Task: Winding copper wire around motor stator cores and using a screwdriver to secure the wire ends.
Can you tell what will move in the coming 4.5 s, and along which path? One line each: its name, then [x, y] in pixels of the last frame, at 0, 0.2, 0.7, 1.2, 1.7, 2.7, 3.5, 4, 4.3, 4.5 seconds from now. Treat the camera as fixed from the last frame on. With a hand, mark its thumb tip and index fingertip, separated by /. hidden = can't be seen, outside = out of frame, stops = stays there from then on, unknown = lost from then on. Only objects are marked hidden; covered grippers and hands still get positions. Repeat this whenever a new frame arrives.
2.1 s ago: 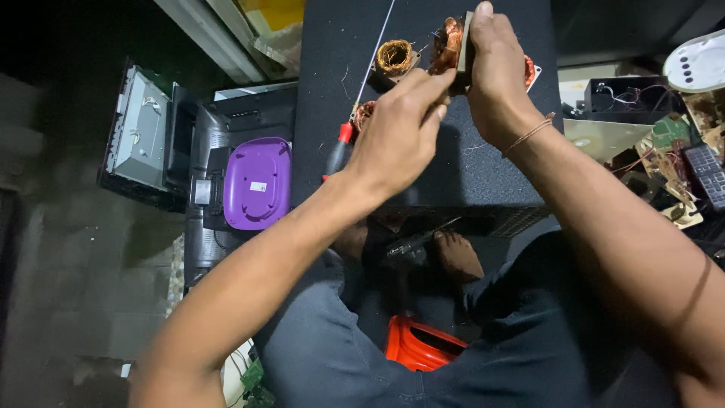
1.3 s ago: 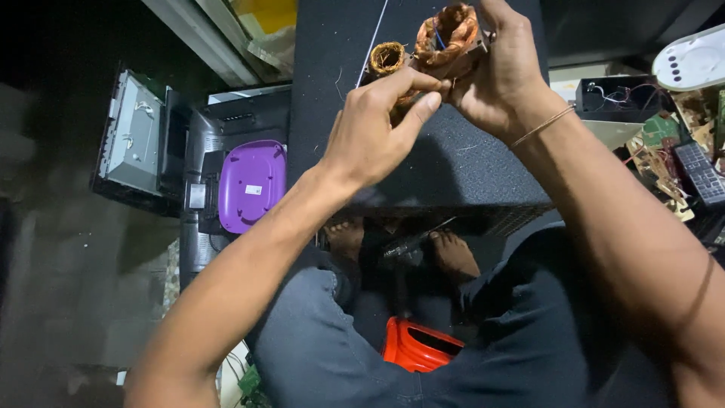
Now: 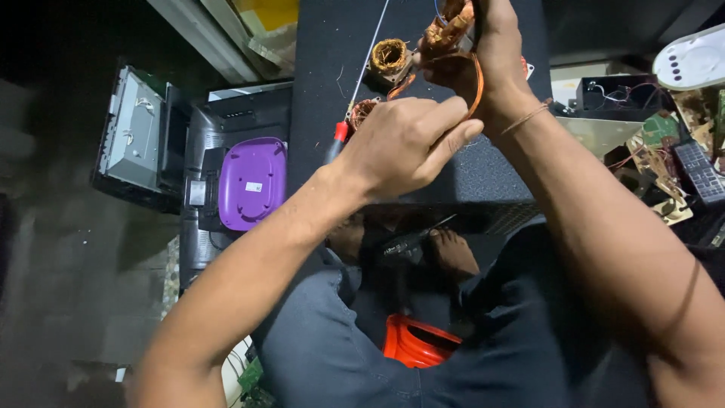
large copper-wound stator core: [451, 34] [446, 33] [487, 16] [464, 22] [450, 33] [417, 107] [413, 93] [416, 82] [407, 54] [404, 53]
loose copper wire strand: [477, 85] [479, 86] [425, 87] [375, 76] [343, 61] hidden [382, 80] [387, 95] hidden hidden
left hand: [473, 128]/[443, 135] [484, 111]/[463, 134] [423, 106]/[417, 145] [385, 99]/[375, 138] [364, 79]/[346, 121] [389, 96]/[386, 122] [377, 80]/[390, 94] [399, 100]/[403, 105] [406, 86]/[416, 83] [414, 95]/[410, 109]
right hand: outside/[438, 25] outside/[470, 23] outside/[480, 3] outside/[439, 11] outside/[428, 33] [408, 63]/[396, 108] [405, 130]/[407, 72] [408, 116]/[406, 50] [402, 74]/[400, 38] [400, 67]/[397, 34]

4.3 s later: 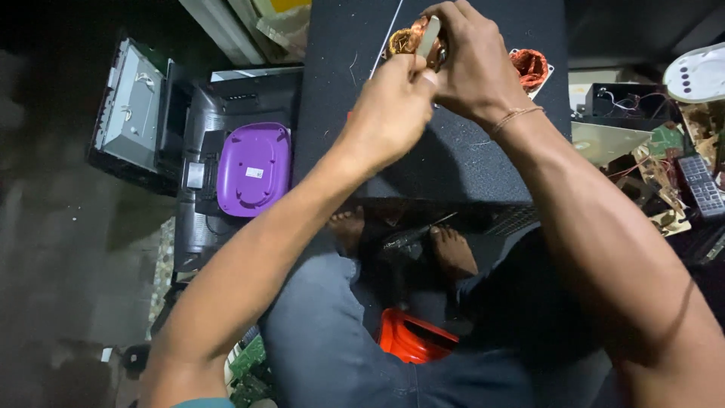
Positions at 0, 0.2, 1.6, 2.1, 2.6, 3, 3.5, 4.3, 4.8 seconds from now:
large copper-wound stator core: [427, 42] [424, 41] [453, 14] [461, 21] [466, 30] [485, 22] [496, 26] [469, 16] [444, 36]
loose copper wire strand: hidden hidden [370, 14] [481, 51] [504, 80] [543, 65] [494, 75] [436, 68] [389, 57]
left hand: [427, 75]/[435, 73] [434, 85]/[428, 100] [448, 72]/[448, 21] [436, 94]/[449, 76] [491, 112]/[464, 105] [544, 96]/[510, 129] [489, 95]/[468, 141] [428, 98]/[419, 120] [415, 73]/[408, 86]
right hand: [420, 63]/[421, 24] [418, 56]/[418, 19] outside/[471, 3] [455, 14]/[463, 19] [465, 11]/[481, 8] outside outside outside outside/[425, 12]

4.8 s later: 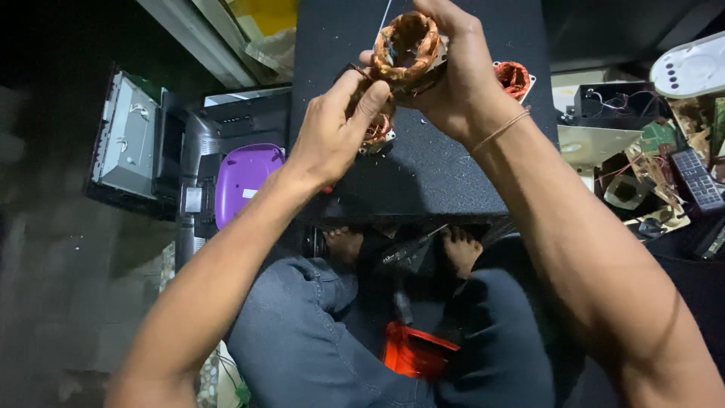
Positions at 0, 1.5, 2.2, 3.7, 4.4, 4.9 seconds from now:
large copper-wound stator core: [410, 52] [420, 27] [419, 33] [399, 31] [390, 24] [431, 20]
loose copper wire strand: [360, 75] [430, 67] [394, 63] [386, 53] [339, 39] [471, 59]
left hand: [383, 89]/[382, 100] [438, 91]/[446, 109] [389, 75]/[413, 103] [401, 73]/[398, 62] [400, 81]/[387, 62] [447, 110]/[447, 97]
right hand: [417, 7]/[390, 32] outside/[424, 12] outside/[421, 16] outside/[400, 7] outside/[384, 7] outside/[423, 8]

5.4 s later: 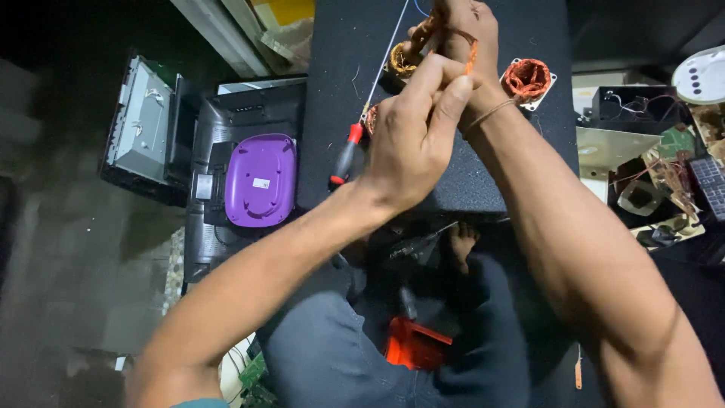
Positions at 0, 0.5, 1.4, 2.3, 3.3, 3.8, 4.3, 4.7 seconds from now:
large copper-wound stator core: [436, 28] [429, 31] [433, 41] [498, 26] [430, 70] [438, 93] [421, 81] [428, 80]
loose copper wire strand: [470, 59] [435, 53] [374, 51] [434, 65] [347, 65] [394, 98] [386, 89] [421, 96]
left hand: [462, 86]/[469, 95] [437, 67]/[458, 83] [444, 76]/[417, 82] [406, 84]/[376, 130] [372, 72]/[355, 67] [425, 144]/[412, 81] [409, 106]/[402, 64] [413, 75]/[398, 82]
right hand: outside/[451, 26] outside/[447, 12] outside/[446, 27] outside [428, 27]/[430, 50] [429, 27]/[405, 84] [424, 53]/[402, 62] [410, 47]/[391, 80]

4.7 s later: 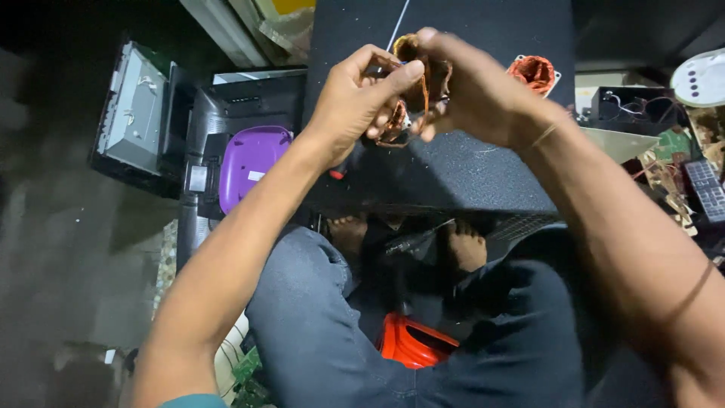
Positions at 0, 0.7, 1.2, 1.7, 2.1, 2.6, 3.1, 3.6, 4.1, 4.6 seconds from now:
large copper-wound stator core: [432, 75] [450, 51] [461, 48] [511, 27] [513, 22] [473, 56] [447, 83] [418, 118] [395, 96] [409, 77]
loose copper wire strand: [424, 91] [420, 116] [453, 87] [512, 171] [409, 83] [375, 111] [395, 112] [389, 95] hidden hidden
left hand: [417, 69]/[400, 76] [416, 71]/[414, 103] [453, 102]/[439, 128] [503, 231]/[432, 216] [404, 105]/[377, 161] [390, 122]/[368, 137] [411, 131]/[406, 90] [416, 101]/[426, 93] [382, 79]/[396, 99] [383, 77]/[401, 95]
right hand: [415, 39]/[393, 73] [454, 9]/[442, 43] [474, 9]/[485, 40] outside/[498, 16] outside/[473, 9] [477, 7]/[437, 51] [460, 14]/[408, 90] [436, 26]/[383, 128] [431, 28]/[377, 118] [393, 52]/[402, 59]

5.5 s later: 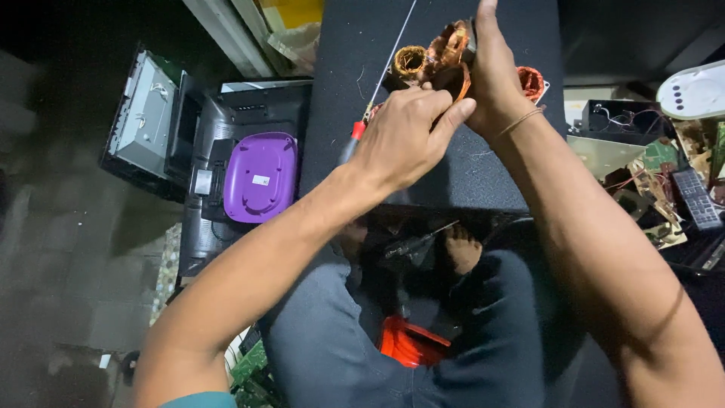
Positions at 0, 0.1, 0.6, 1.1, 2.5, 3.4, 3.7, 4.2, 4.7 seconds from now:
large copper-wound stator core: [451, 52] [451, 49] [477, 43] [507, 27] [471, 58] [447, 66] [435, 63] [434, 72] [430, 62]
loose copper wire strand: [464, 84] [462, 79] [527, 180] [417, 101] [403, 100] [405, 100] [397, 108] [404, 112] [404, 96]
left hand: [470, 104]/[433, 131] [469, 103]/[431, 132] [518, 241]/[454, 225] [395, 69]/[384, 134] [380, 92]/[389, 86] [422, 100]/[409, 110] [415, 98]/[404, 103] [417, 109]/[404, 111] [414, 102]/[406, 89]
right hand: outside/[442, 36] outside/[454, 32] [505, 5]/[468, 31] [521, 0]/[488, 8] outside/[434, 68] [468, 4]/[431, 69] [440, 21]/[430, 56] [450, 14]/[423, 87] [433, 20]/[413, 71]

